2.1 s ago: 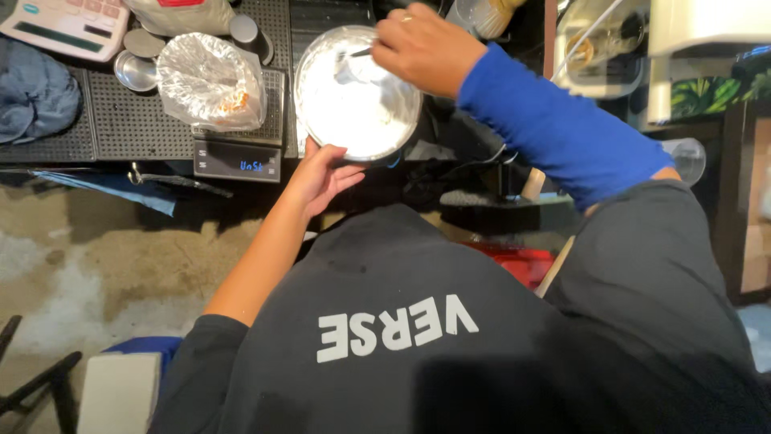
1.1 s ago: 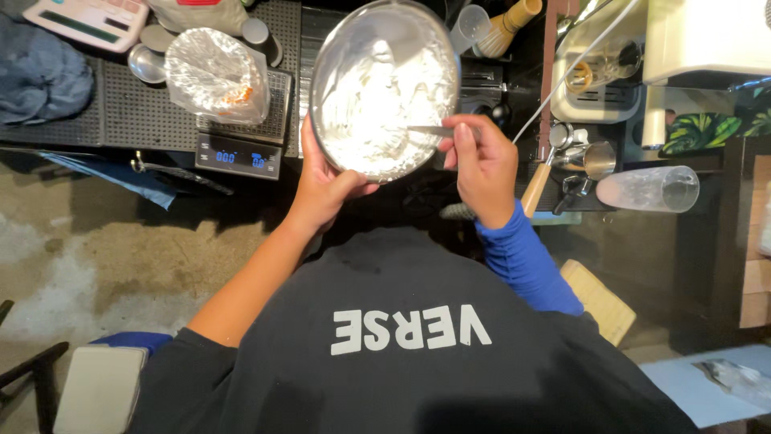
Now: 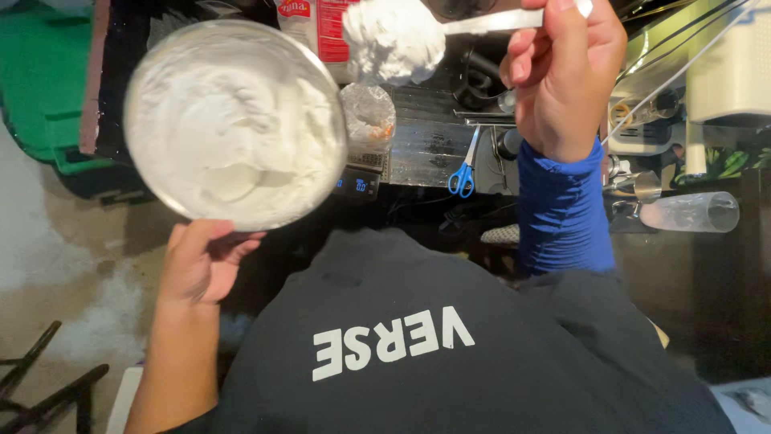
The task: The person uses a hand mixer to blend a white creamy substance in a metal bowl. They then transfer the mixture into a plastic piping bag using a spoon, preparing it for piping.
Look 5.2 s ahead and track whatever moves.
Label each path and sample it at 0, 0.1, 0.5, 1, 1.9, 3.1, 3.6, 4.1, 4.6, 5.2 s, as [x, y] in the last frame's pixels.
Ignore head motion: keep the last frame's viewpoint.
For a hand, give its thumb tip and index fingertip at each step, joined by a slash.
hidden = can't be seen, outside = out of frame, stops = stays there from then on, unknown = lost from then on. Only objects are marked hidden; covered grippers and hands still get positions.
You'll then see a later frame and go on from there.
metal bowl of white cream: [235, 125] [198, 127] [178, 120] [181, 120] [193, 122] [209, 126] [183, 111] [189, 114] [200, 112] [200, 108]
metal spoon: [464, 27] [454, 44] [353, 108] [341, 85] [233, 82] [246, 134] [261, 167] [248, 135] [228, 111] [276, 139]
left hand: [222, 221]/[238, 204] [193, 223]/[210, 209] [170, 215]/[183, 204] [174, 210]/[186, 196] [181, 205]/[182, 170] [187, 216]/[156, 148] [191, 201]/[142, 146] [196, 204]/[139, 145] [194, 206]/[155, 144] [206, 202]/[153, 144]
right hand: [563, 0]/[543, 15] [533, 12]/[513, 24] [372, 104]/[365, 90] [362, 90]/[355, 80] [313, 99]/[285, 81] [297, 146]/[265, 131] [299, 163]/[286, 160] [301, 119]/[288, 121] [294, 136]/[268, 119] [311, 117]/[299, 123]

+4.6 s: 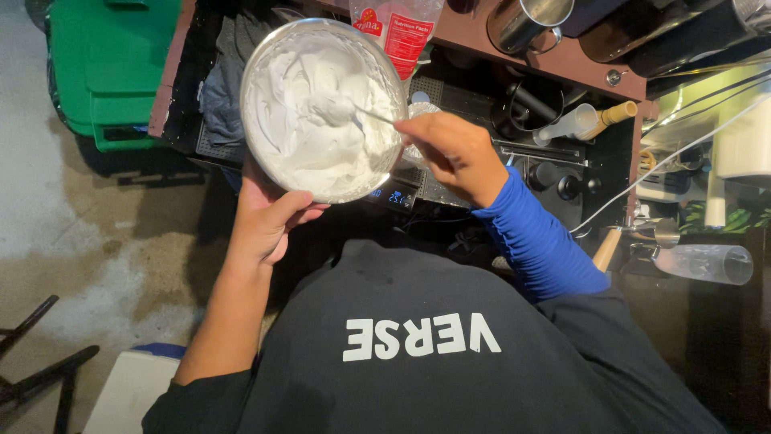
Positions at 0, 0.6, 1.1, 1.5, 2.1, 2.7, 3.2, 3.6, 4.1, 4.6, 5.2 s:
metal bowl of white cream: [324, 111] [325, 108] [322, 116] [307, 111] [303, 96] [341, 102] [339, 102] [308, 102] [246, 122] [284, 145] [296, 131]
metal spoon: [367, 115] [381, 143] [407, 94] [476, 110] [459, 150] [424, 112] [420, 133] [469, 99] [458, 115] [454, 112] [452, 119]
left hand: [307, 196]/[274, 135] [316, 194]/[273, 135] [310, 195]/[276, 142] [295, 187]/[270, 144] [285, 177]/[263, 135] [310, 186]/[280, 125] [318, 183]/[287, 128] [289, 185]/[266, 140] [249, 181]/[240, 166] [281, 198]/[270, 177] [298, 207]/[293, 196]
right hand: [420, 144]/[404, 126] [419, 128]/[404, 132] [486, 86]/[464, 85] [524, 145]/[514, 133] [497, 180]/[492, 169] [456, 140]/[450, 125] [465, 115]/[449, 120] [544, 107]/[526, 103] [483, 118]/[481, 110] [474, 104]/[474, 101] [468, 118]/[467, 112]

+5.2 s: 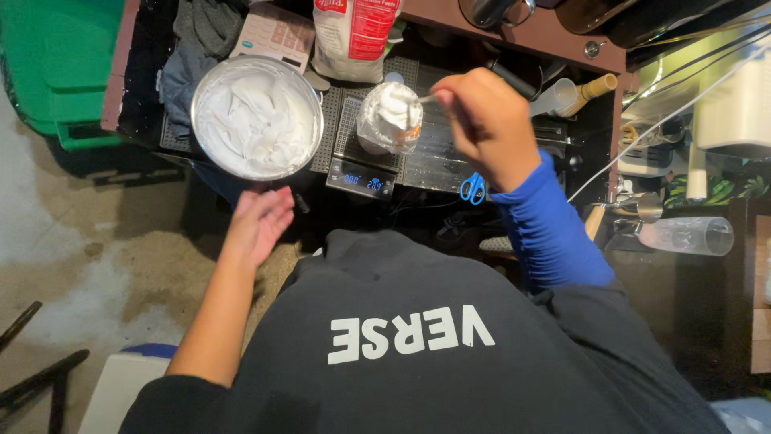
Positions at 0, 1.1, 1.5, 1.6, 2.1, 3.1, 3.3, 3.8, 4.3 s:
metal spoon: [422, 100] [418, 99] [417, 113] [428, 105] [428, 107] [428, 108] [433, 105] [439, 101] [440, 113]
left hand: [279, 200]/[274, 189] [424, 149]/[367, 84] [425, 155]/[373, 85] [424, 158]/[373, 86] [424, 159]/[373, 82] [427, 156]/[378, 80] stops
right hand: [438, 98]/[437, 92] [438, 83]/[443, 77] [420, 109]/[425, 100] [440, 108]/[441, 97] [438, 111]/[440, 102] [436, 90]/[445, 96] [438, 88]/[445, 89] [447, 77]/[455, 83] [450, 107]/[454, 112]

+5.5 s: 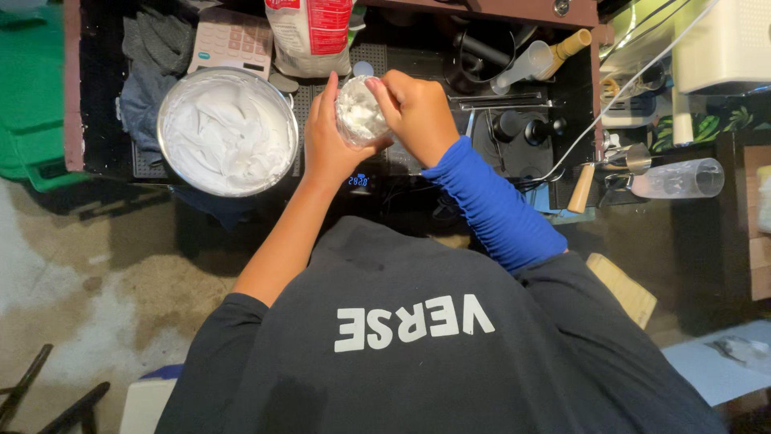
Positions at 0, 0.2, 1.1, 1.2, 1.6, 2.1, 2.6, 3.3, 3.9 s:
metal spoon: [375, 94] [382, 94] [376, 95] [383, 86] [392, 95] [306, 112] [264, 174] [270, 155] [385, 132]
left hand: [395, 145]/[332, 72] [395, 144]/[333, 72] [396, 144]/[335, 71] [396, 145]/[334, 70] [396, 148]/[329, 74] [314, 220]/[306, 200] [179, 208]/[185, 185] [205, 210]/[225, 195] [320, 230]/[329, 230]
right hand: [370, 76]/[386, 87] [378, 74]/[392, 78] [383, 88]/[387, 79] [398, 74]/[404, 68] [407, 104]/[405, 95] [369, 132]/[358, 119] [282, 170]/[280, 168] [323, 148]/[310, 146] [410, 147]/[402, 137]

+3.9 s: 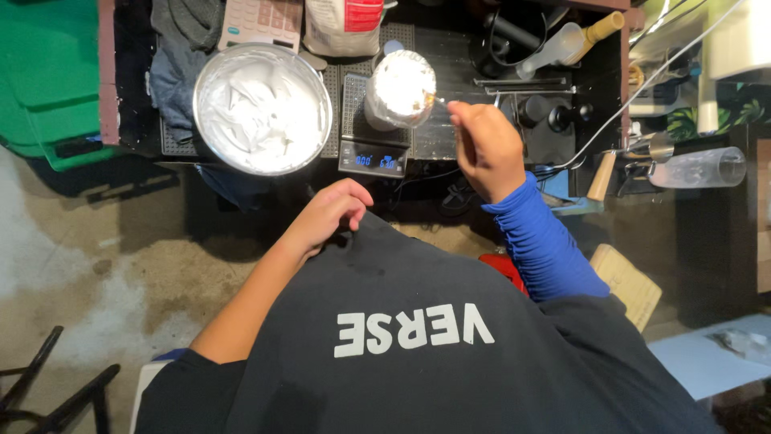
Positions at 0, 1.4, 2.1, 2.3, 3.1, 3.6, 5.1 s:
metal spoon: [437, 100] [398, 105] [410, 93] [452, 64] [290, 114] [300, 153] [453, 87]
left hand: [357, 204]/[366, 204] [501, 405]/[531, 389] [509, 394]/[547, 370] [498, 399]/[541, 369] [198, 196]/[193, 178] [209, 188]/[215, 163] [389, 124]/[393, 122]
right hand: [461, 117]/[456, 105] [439, 103]/[436, 101] [450, 98]/[446, 91] [493, 71]/[483, 71] [317, 131]/[310, 117] [321, 153]/[311, 151] [492, 112]/[481, 99]

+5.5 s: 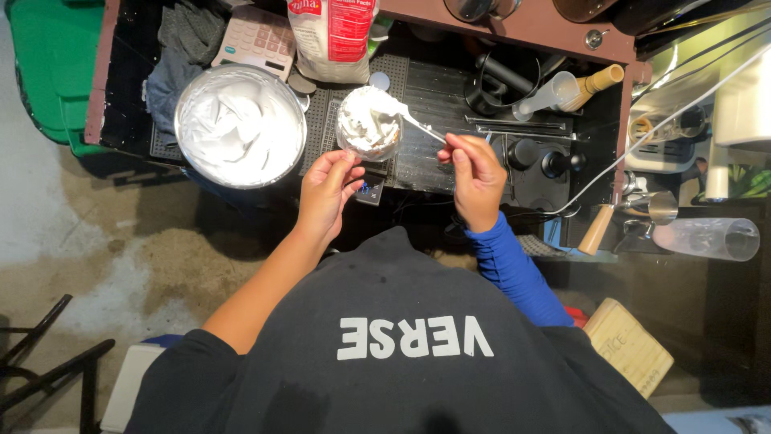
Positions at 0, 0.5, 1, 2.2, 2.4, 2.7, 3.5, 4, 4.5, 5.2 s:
metal spoon: [416, 123] [417, 124] [388, 109] [343, 108] [345, 110] [348, 113] [364, 123] [375, 100] [373, 96] [374, 115]
right hand: [455, 150]/[449, 135] [462, 132]/[456, 124] [415, 96]/[411, 96] [349, 95]/[355, 95] [328, 107]/[342, 112] [357, 117]/[356, 111] [362, 113]/[372, 107] [393, 92]/[399, 89] [402, 97]/[404, 91] [394, 118]/[396, 114]

